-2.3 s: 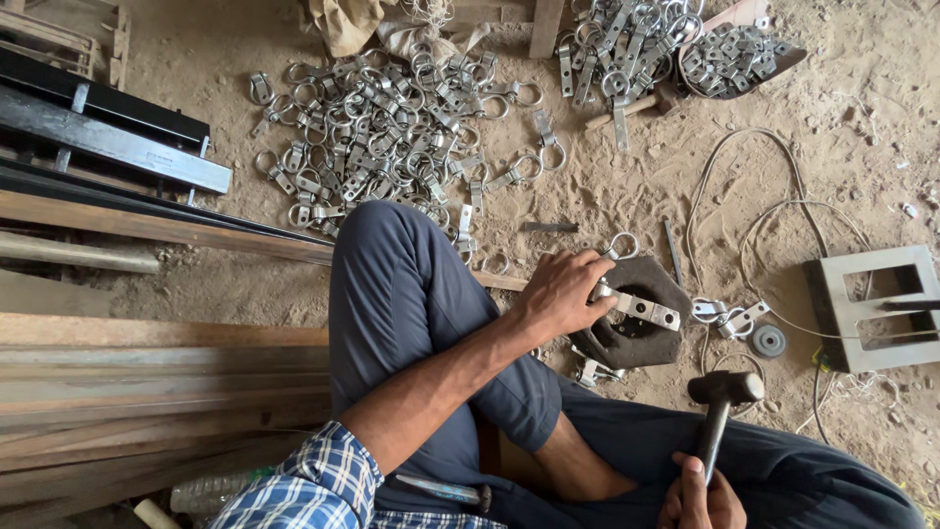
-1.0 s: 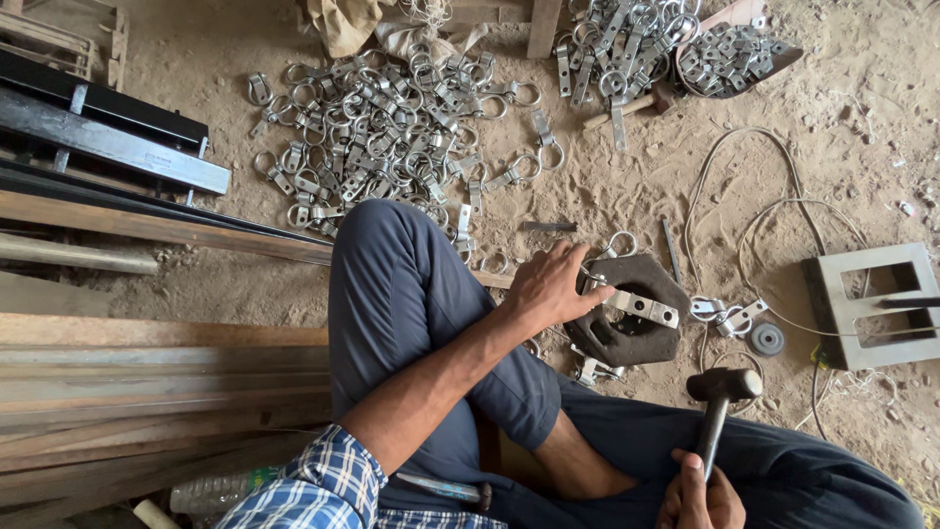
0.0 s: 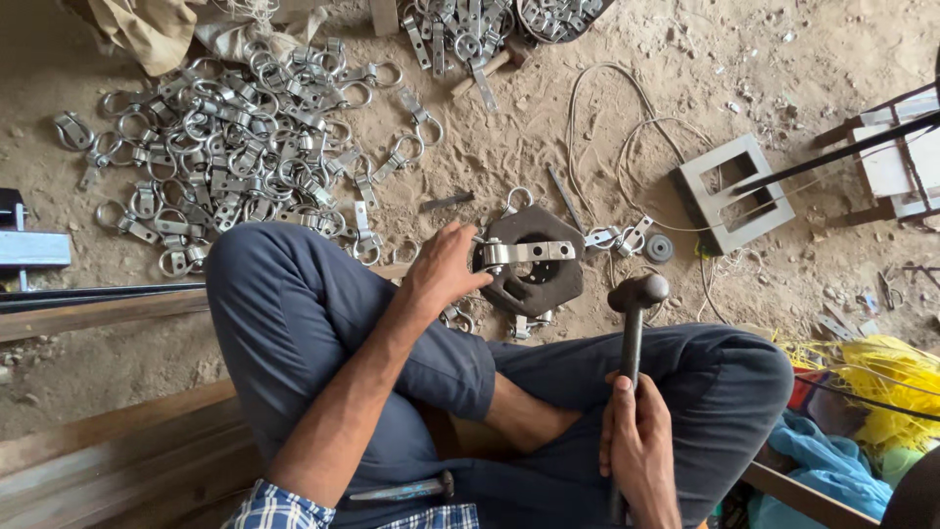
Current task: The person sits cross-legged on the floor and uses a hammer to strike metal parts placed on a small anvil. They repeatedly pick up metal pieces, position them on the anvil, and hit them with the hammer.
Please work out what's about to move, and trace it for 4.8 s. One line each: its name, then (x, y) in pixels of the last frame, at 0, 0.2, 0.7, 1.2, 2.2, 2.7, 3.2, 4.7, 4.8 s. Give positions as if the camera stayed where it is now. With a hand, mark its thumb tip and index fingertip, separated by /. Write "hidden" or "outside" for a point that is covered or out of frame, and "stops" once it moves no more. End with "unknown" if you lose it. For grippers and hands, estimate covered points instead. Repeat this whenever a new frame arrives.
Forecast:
metal hammer: (632, 353) (659, 327) (606, 294) (562, 303) (781, 313) (571, 302) (569, 304) (601, 301) (582, 304)
left hand: (489, 280)/(467, 230) (491, 279)/(471, 236) (491, 281)/(474, 230) (489, 285)/(470, 233) (494, 275)/(480, 236) (499, 275)/(478, 234) (500, 281)/(480, 227) (462, 236)/(472, 219) (460, 235)/(469, 214)
right hand: (622, 376)/(605, 380) (638, 363)/(620, 362) (596, 322)/(579, 329) (558, 321)/(557, 327) (715, 340)/(692, 352) (573, 326)/(565, 350) (569, 323)/(566, 338) (592, 328)/(577, 345) (582, 321)/(570, 342)

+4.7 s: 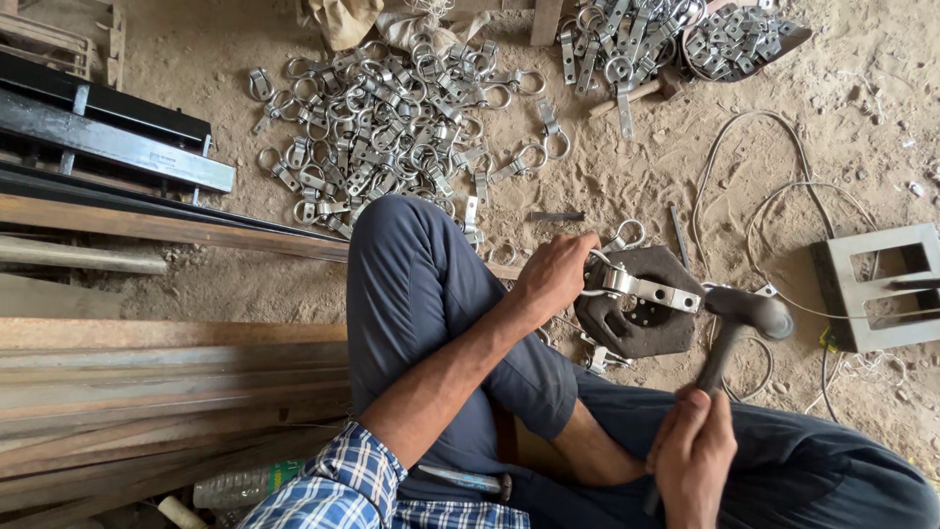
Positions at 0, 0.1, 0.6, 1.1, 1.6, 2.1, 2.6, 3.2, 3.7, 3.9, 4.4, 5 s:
metal hammer: (715, 366) (690, 362) (691, 357) (690, 357) (690, 358) (689, 359) (691, 360) (682, 342) (777, 375) (680, 347) (744, 366) (731, 359)
steel strap with ring: (642, 288) (639, 287) (635, 283) (635, 284) (635, 283) (637, 284) (637, 285) (620, 285) (623, 289) (621, 285) (625, 292) (625, 295)
left hand: (575, 258)/(590, 245) (574, 256)/(589, 239) (594, 258)/(590, 240) (598, 268)/(591, 239) (598, 270)/(590, 240) (598, 270)/(590, 240) (601, 303)/(604, 244) (584, 301)/(592, 251) stops
right hand: (697, 390)/(673, 401) (686, 380)/(664, 396) (675, 376)/(658, 392) (655, 377)/(656, 392) (654, 377)/(656, 390) (653, 378)/(655, 390) (665, 380)/(706, 350) (666, 382)/(706, 342) (709, 412)/(775, 386) (665, 386)/(709, 342) (701, 401)/(752, 364) (682, 396)/(732, 359)

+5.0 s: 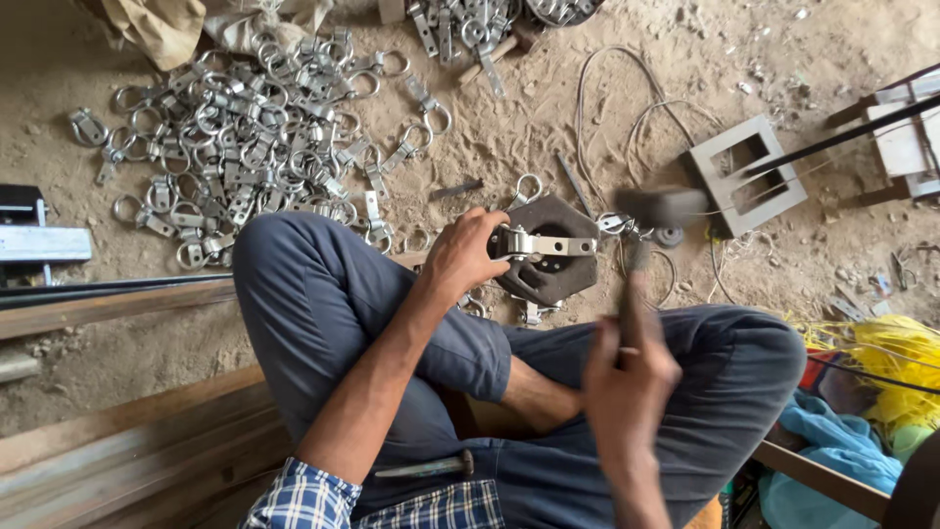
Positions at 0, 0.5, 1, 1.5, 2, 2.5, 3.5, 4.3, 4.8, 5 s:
metal hammer: (637, 275) (649, 327) (653, 289) (568, 288) (589, 290) (594, 298) (538, 261) (552, 263) stops
steel strap with ring: (539, 244) (544, 236) (537, 241) (522, 251) (530, 251) (512, 238) (490, 226) (500, 225) stops
left hand: (501, 266)/(501, 221) (507, 237)/(498, 222) (488, 235)/(490, 247) (490, 245)/(489, 251) (495, 241)/(495, 243) (500, 235)/(469, 230) (470, 201)/(452, 191) (475, 205)/(457, 188) (493, 241)/(477, 194) (488, 234)/(474, 200)
right hand: (608, 320)/(638, 274) (629, 348)/(665, 310) (650, 338)/(674, 291) (579, 322)/(587, 275) (592, 335)/(602, 294) (586, 340)/(606, 300) (538, 313)/(547, 265) (554, 309)/(564, 264) stops

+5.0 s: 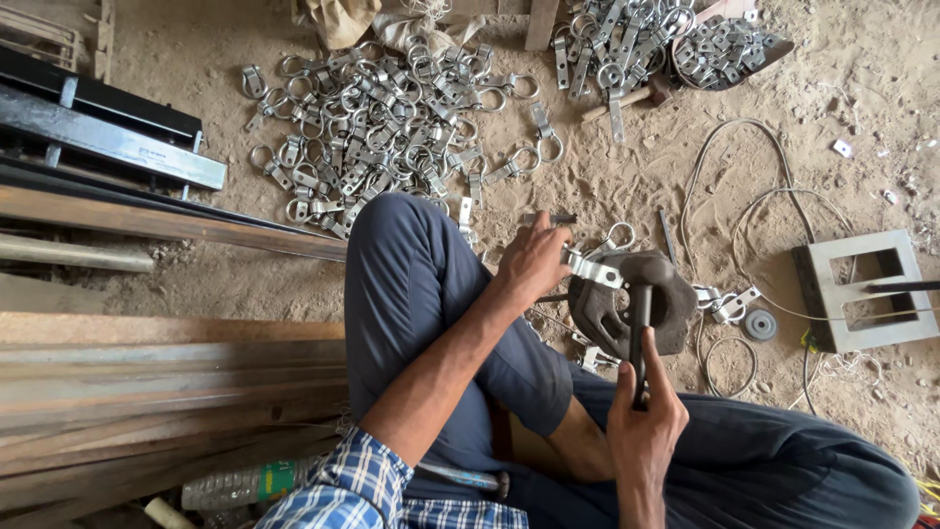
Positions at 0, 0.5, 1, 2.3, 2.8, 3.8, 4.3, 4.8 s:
metal hammer: (640, 316) (636, 317) (633, 314) (643, 317) (656, 320) (637, 328) (655, 330) (749, 391)
left hand: (568, 270)/(565, 234) (564, 284)/(562, 233) (542, 252)/(571, 231) (560, 250)/(553, 248) (560, 245)/(555, 247) (483, 177)/(479, 172) (599, 266)/(596, 244) (592, 293)/(593, 248)
right hand: (625, 361)/(652, 326) (624, 361)/(648, 324) (621, 356)/(647, 323) (627, 360)/(656, 324) (636, 362)/(665, 325) (621, 368)/(647, 336) (635, 369)/(666, 339) (719, 400)/(736, 381)

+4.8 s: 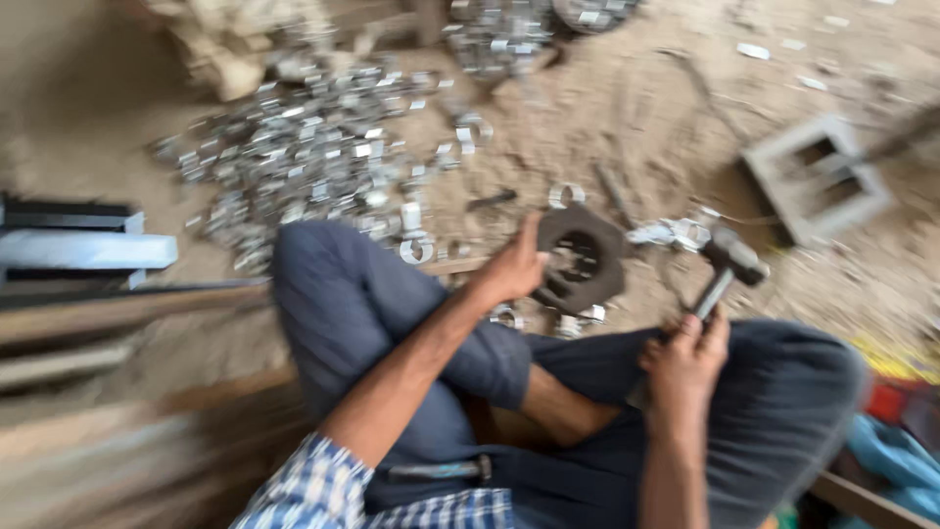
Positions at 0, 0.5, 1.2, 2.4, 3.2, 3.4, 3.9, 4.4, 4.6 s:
metal hammer: (711, 298) (690, 288) (647, 292) (649, 291) (667, 300) (668, 297) (653, 279) (655, 267) (648, 263)
left hand: (545, 252)/(534, 209) (568, 288)/(529, 203) (553, 312)/(524, 202) (554, 315)/(522, 203) (590, 327)/(623, 220) (594, 320)/(621, 216) (590, 299)/(585, 206) (550, 204)/(574, 210) (552, 207)/(575, 207)
right hand: (684, 316)/(699, 292) (683, 299)/(685, 277) (651, 309)/(667, 277) (636, 309)/(659, 275) (668, 304)/(677, 288) (672, 304)/(680, 287) (658, 285)/(656, 274) (644, 296)/(672, 259) (634, 296)/(663, 260)

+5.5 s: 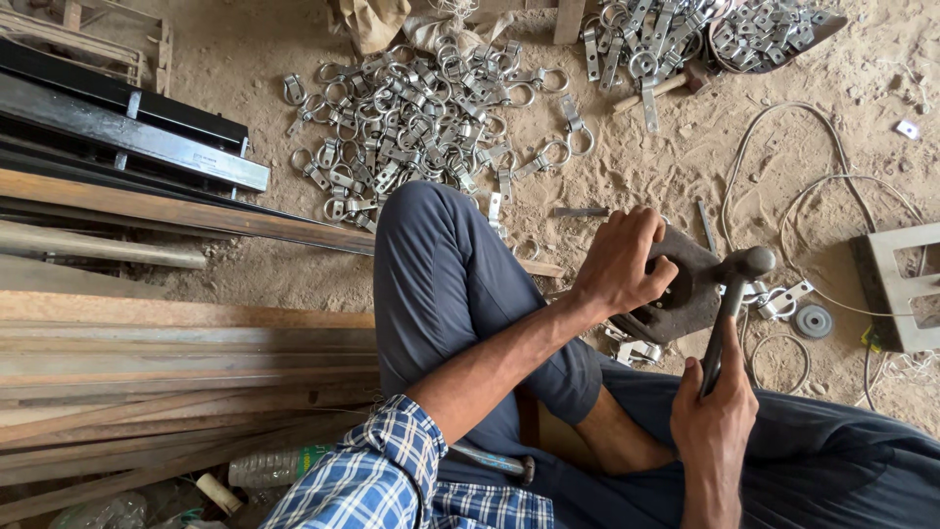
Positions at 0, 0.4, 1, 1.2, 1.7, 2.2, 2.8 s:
left hand: (664, 258)/(652, 247) (673, 252)/(645, 265) (668, 243)/(642, 265) (666, 238)/(642, 263) (666, 243)/(644, 261) (647, 250)/(655, 253) (649, 269)/(648, 275)

